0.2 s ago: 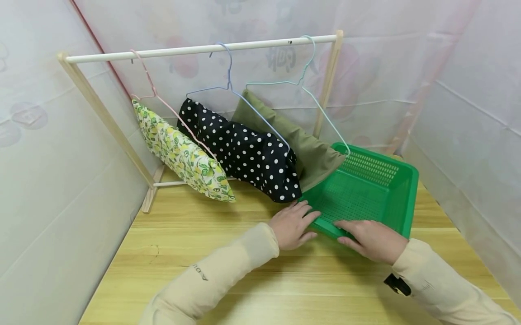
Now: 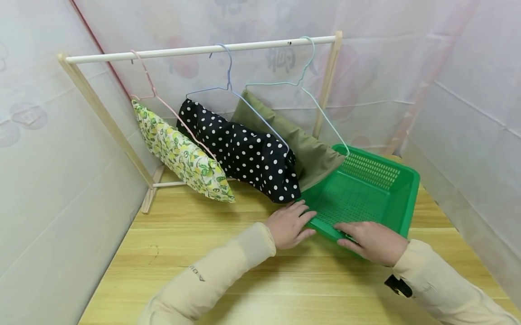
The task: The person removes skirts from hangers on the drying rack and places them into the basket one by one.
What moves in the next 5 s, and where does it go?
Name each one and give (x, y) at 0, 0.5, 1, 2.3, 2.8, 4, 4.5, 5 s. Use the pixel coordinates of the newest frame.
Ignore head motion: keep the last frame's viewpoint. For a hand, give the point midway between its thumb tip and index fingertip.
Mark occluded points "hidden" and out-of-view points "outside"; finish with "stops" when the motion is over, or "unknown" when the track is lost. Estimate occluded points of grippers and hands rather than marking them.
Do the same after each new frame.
green plastic basket: (358, 200) (358, 208) (350, 214) (323, 224) (322, 225) (316, 226) stops
left hand: (320, 224) (310, 217) (299, 212) (265, 203) (265, 205) (255, 207) stops
right hand: (341, 238) (342, 243) (349, 239) (376, 219) (380, 217) (378, 227) stops

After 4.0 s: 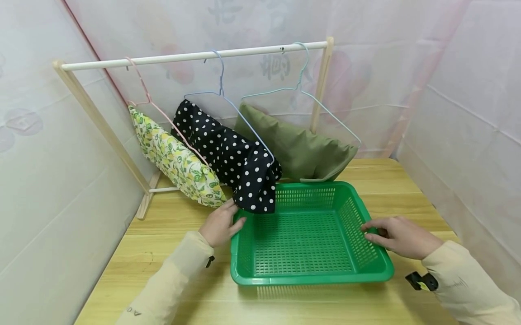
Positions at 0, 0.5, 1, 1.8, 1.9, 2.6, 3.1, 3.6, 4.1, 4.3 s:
left hand: (247, 214) (247, 213) (244, 213) (242, 202) (243, 198) (260, 178) (279, 142) (294, 110) (299, 88) (299, 86)
right hand: (369, 237) (369, 235) (370, 234) (363, 217) (359, 213) (343, 173) (360, 144) (361, 137) (356, 141) (354, 142)

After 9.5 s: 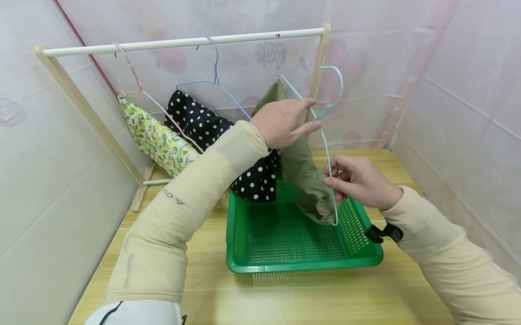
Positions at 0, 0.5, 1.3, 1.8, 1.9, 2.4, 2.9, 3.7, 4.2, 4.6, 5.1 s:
mint green wire hanger: (319, 120) (322, 129) (339, 143) (349, 158) (350, 158) (361, 156) (366, 158) (380, 158) (388, 159) (390, 156) (369, 164)
olive green skirt: (300, 166) (302, 167) (307, 181) (308, 184) (308, 185) (310, 187) (313, 189) (313, 192) (319, 198) (312, 207) (300, 216)
left hand: (323, 110) (306, 101) (307, 112) (312, 125) (313, 124) (320, 118) (295, 111) (276, 111) (286, 133) (294, 152) (268, 169)
right hand: (331, 182) (340, 193) (352, 189) (355, 163) (356, 161) (363, 152) (369, 154) (386, 159) (394, 162) (395, 160) (375, 172)

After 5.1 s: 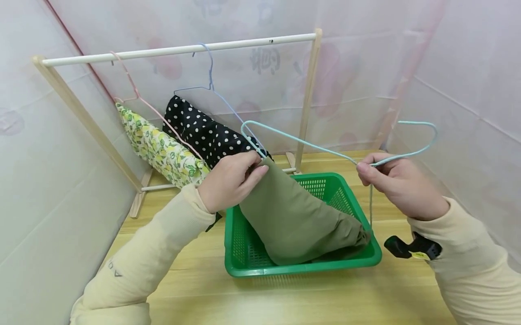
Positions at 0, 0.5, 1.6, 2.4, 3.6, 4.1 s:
mint green wire hanger: (362, 165) (349, 170) (351, 167) (357, 163) (349, 162) (348, 162)
left hand: (263, 172) (255, 178) (261, 183) (274, 199) (249, 212) (246, 215)
right hand: (368, 173) (350, 176) (353, 173) (358, 168) (351, 167) (350, 167)

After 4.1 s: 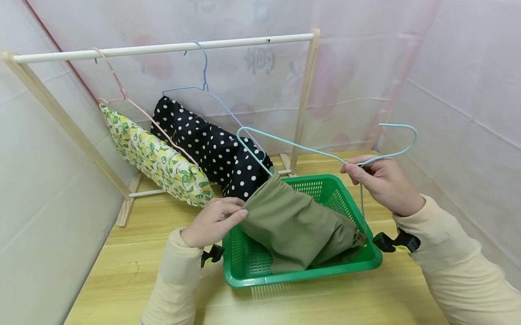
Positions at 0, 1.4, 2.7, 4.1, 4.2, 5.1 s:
mint green wire hanger: (350, 165) (326, 186) (333, 177) (347, 169) stops
left hand: (245, 222) (251, 202) (252, 208) (252, 208) (252, 208) (254, 212)
right hand: (352, 171) (328, 194) (336, 184) (348, 175) (349, 174) (352, 171)

